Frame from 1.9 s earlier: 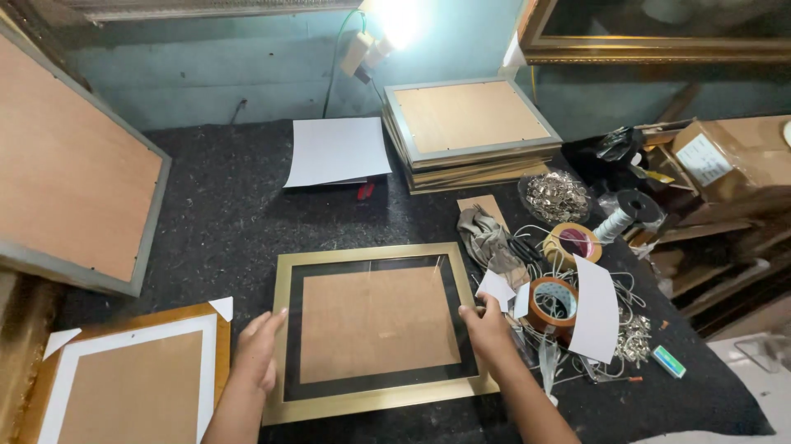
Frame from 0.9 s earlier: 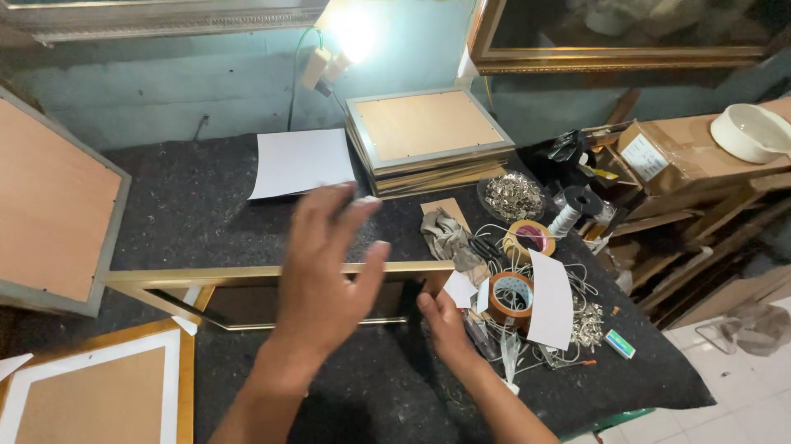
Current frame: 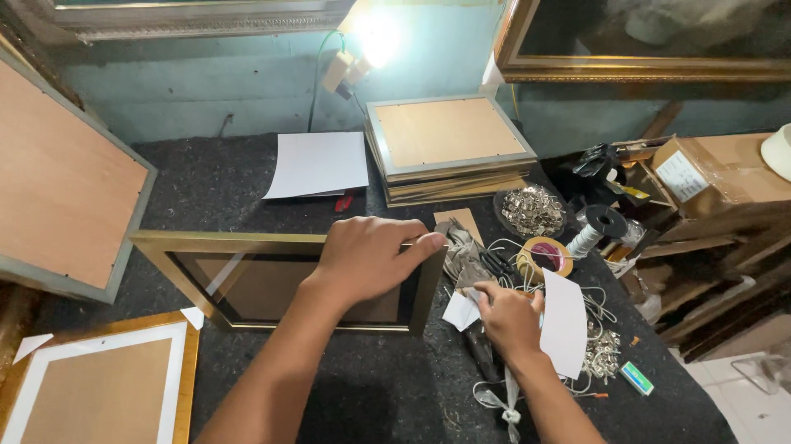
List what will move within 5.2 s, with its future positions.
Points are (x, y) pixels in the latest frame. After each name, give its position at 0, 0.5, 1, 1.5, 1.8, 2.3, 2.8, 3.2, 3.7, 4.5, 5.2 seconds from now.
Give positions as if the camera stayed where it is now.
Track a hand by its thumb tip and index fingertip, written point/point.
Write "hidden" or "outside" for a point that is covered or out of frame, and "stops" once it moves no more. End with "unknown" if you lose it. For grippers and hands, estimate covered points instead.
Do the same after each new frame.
gold picture frame with black mat: (287, 284) (287, 283) (283, 285) (286, 279) (288, 275) (286, 278) (281, 285) (290, 283) (289, 282) (291, 284) (261, 341)
small white paper piece: (472, 296) (473, 248) (443, 254) (436, 247) (436, 247) (430, 242) (431, 251) (433, 245) (430, 243) (430, 250) (443, 342)
orange and metal stapler: hidden hidden hidden hidden hidden hidden hidden hidden hidden (575, 324) (504, 297)
long curved white paper sheet: (564, 323) (564, 323) (564, 323) (564, 323) (564, 323) (564, 323) (564, 323) (564, 323) (598, 318) (623, 340) (623, 340)
left hand: (434, 237)/(421, 250) (419, 225)/(423, 244) (418, 251)/(428, 245) (433, 257)/(424, 243) (433, 253)/(423, 238) (432, 251)/(418, 238) (433, 260)/(438, 239) (429, 255)/(430, 245) (430, 250)/(425, 243) (425, 260)/(428, 247) (445, 353)/(442, 340)
right hand: (480, 294)/(474, 288) (484, 269)/(508, 248) (456, 266)/(475, 253) (449, 262)/(468, 242) (441, 294)/(458, 275) (428, 284)/(455, 245) (442, 269)/(439, 250) (447, 308)/(449, 294) (537, 366)/(536, 342) (591, 326)/(577, 322) (489, 312)/(474, 300)

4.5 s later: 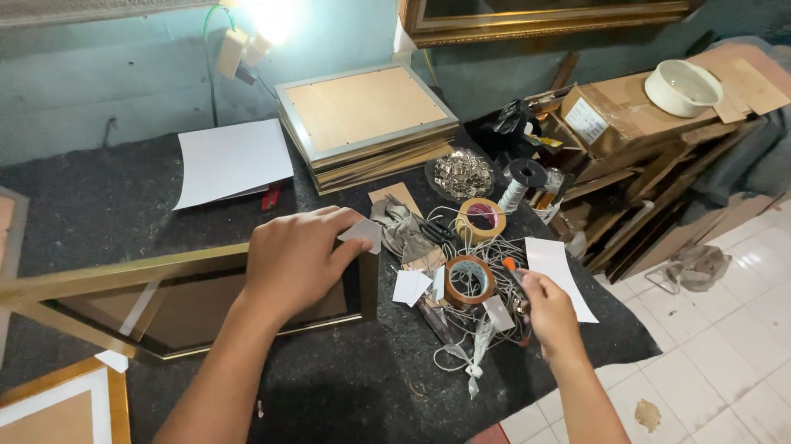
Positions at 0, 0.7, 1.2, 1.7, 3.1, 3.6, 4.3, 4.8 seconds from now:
gold picture frame with black mat: (210, 302) (181, 375) (212, 432) outside outside (168, 394) (205, 319) (208, 311)
small white paper piece: (363, 233) (388, 327) (405, 427) outside outside (365, 370) (365, 278) (364, 266)
orange and metal stapler: (515, 276) (444, 266) (439, 338) (419, 403) (400, 412) (441, 334) (424, 258) (408, 249)
left hand: (357, 246)/(359, 231) (392, 336)/(386, 324) (389, 414)/(399, 404) outside outside (360, 376)/(357, 345) (359, 273)/(346, 266) (355, 259)/(349, 255)
right hand: (529, 275)/(517, 274) (432, 285)/(416, 275) (439, 357)/(451, 357) (431, 437)/(398, 386) (409, 440)/(387, 406) (442, 309)/(441, 327) (383, 265)/(376, 253) (377, 252)/(382, 248)

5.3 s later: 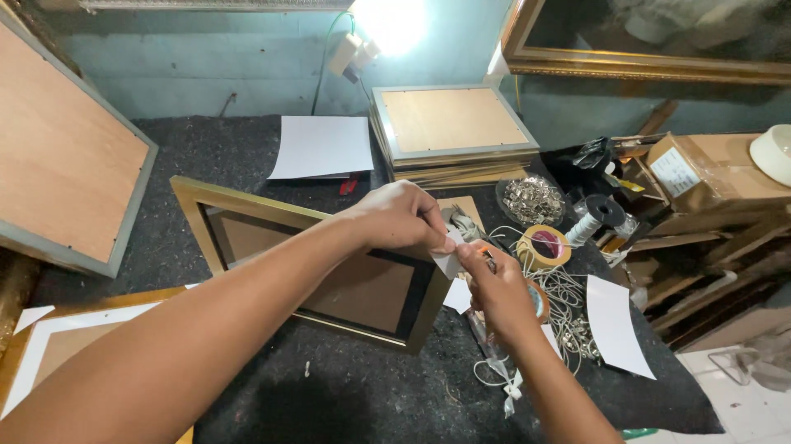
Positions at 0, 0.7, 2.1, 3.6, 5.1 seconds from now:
gold picture frame with black mat: (324, 265) (326, 268) (317, 216) (307, 267) (383, 200)
small white paper piece: (449, 258) (449, 276) (443, 263) (416, 339) (499, 217)
orange and metal stapler: (487, 259) (478, 297) (466, 275) (420, 324) (521, 239)
left hand: (449, 248)/(448, 236) (443, 269)/(434, 241) (433, 265)/(432, 252) (409, 343)/(406, 323) (360, 173)/(338, 131)
right hand: (458, 249)/(454, 267) (447, 283)/(449, 257) (436, 277)/(443, 262) (411, 345)/(408, 308) (509, 227)/(501, 215)

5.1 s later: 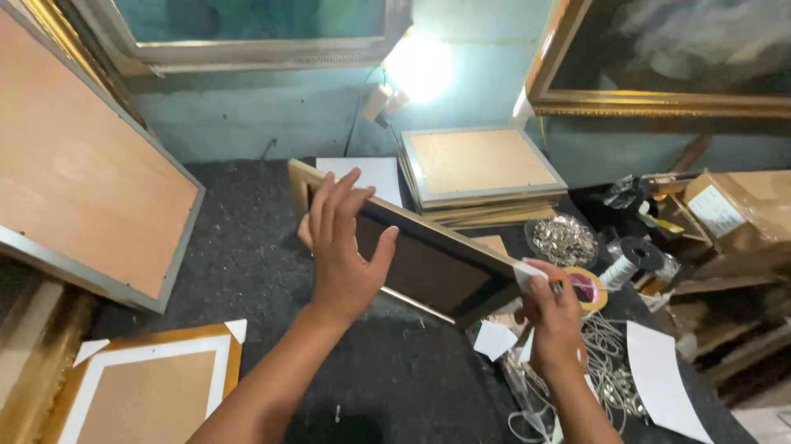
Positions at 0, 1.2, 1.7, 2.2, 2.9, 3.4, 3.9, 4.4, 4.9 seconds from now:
gold picture frame with black mat: (414, 253) (355, 246) (355, 240) (353, 234) (361, 233) (360, 240) (359, 253) (358, 257) (345, 262)
small white paper piece: (529, 273) (439, 318) (439, 307) (439, 306) (433, 304) (432, 306) (440, 315) (441, 321) (435, 326)
small white paper piece: (494, 339) (494, 339) (494, 339) (490, 337) (504, 203) (463, 190) (463, 204) (466, 208) (456, 213)
orange and metal stapler: (551, 291) (581, 336) (509, 317) (498, 328) (549, 233) (510, 216) (511, 232) (515, 259) (465, 261)
left hand: (393, 230)/(374, 194) (412, 217)/(395, 184) (416, 220)/(401, 186) (417, 211)/(399, 183) (417, 213)/(412, 172) (433, 216)/(412, 184) (457, 213)/(431, 204) (463, 218)/(421, 210) (456, 222)/(422, 216)
right hand: (539, 279)/(531, 265) (563, 328)/(553, 322) (498, 336)/(499, 314) (483, 353)/(494, 316) (516, 221)/(528, 216) (478, 204)/(490, 201) (476, 217)/(487, 214) (487, 240)/(503, 227) (450, 260)/(479, 217)

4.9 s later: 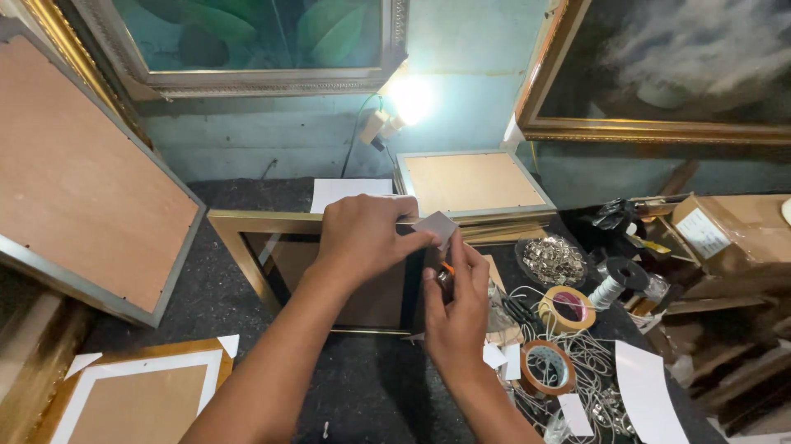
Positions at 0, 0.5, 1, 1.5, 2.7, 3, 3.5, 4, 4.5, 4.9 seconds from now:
gold picture frame with black mat: (331, 274) (320, 280) (309, 299) (297, 363) outside outside (275, 432) (312, 314) (335, 255) (339, 241)
small white paper piece: (415, 335) (409, 339) hidden hidden hidden hidden hidden hidden (399, 337) (396, 315)
small white paper piece: (435, 228) (432, 238) (435, 276) (440, 370) outside outside outside (422, 304) (433, 224) (433, 211)
orange and metal stapler: (445, 274) (464, 262) (473, 329) (489, 350) outside outside (468, 424) (471, 325) (494, 231) (491, 211)
left hand: (436, 237)/(405, 231) (429, 247)/(433, 223) (428, 281)/(437, 261) (433, 378)/(449, 362) outside outside outside (413, 292)/(409, 294) (423, 213)/(423, 209) (425, 202)/(424, 199)
right hand: (431, 273)/(458, 232) (434, 252)/(444, 236) (462, 293)/(458, 273) (485, 342)/(495, 361) outside outside outside/(432, 394) (475, 284)/(464, 311) (462, 222)/(463, 205) (453, 215)/(452, 210)

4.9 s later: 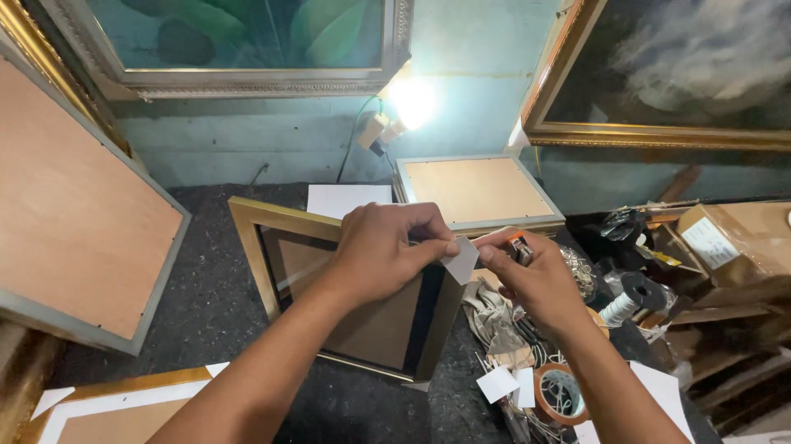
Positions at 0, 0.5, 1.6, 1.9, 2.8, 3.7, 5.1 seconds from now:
gold picture frame with black mat: (349, 294) (348, 293) (361, 307) (359, 318) (279, 427) outside outside
small white paper piece: (419, 386) (412, 388) (421, 410) (421, 426) hidden hidden hidden
small white paper piece: (461, 259) (460, 258) (464, 267) (465, 273) outside outside outside
orange and metal stapler: (520, 250) (506, 249) (497, 273) (498, 270) (503, 375) outside outside
left hand: (450, 247)/(448, 243) (446, 245)/(444, 244) (459, 254)/(455, 237) (466, 262)/(466, 252) outside/(446, 422) outside outside
right hand: (477, 254)/(474, 246) (480, 249)/(480, 250) (469, 267)/(466, 245) (466, 270)/(465, 253) (500, 346)/(496, 369) outside outside

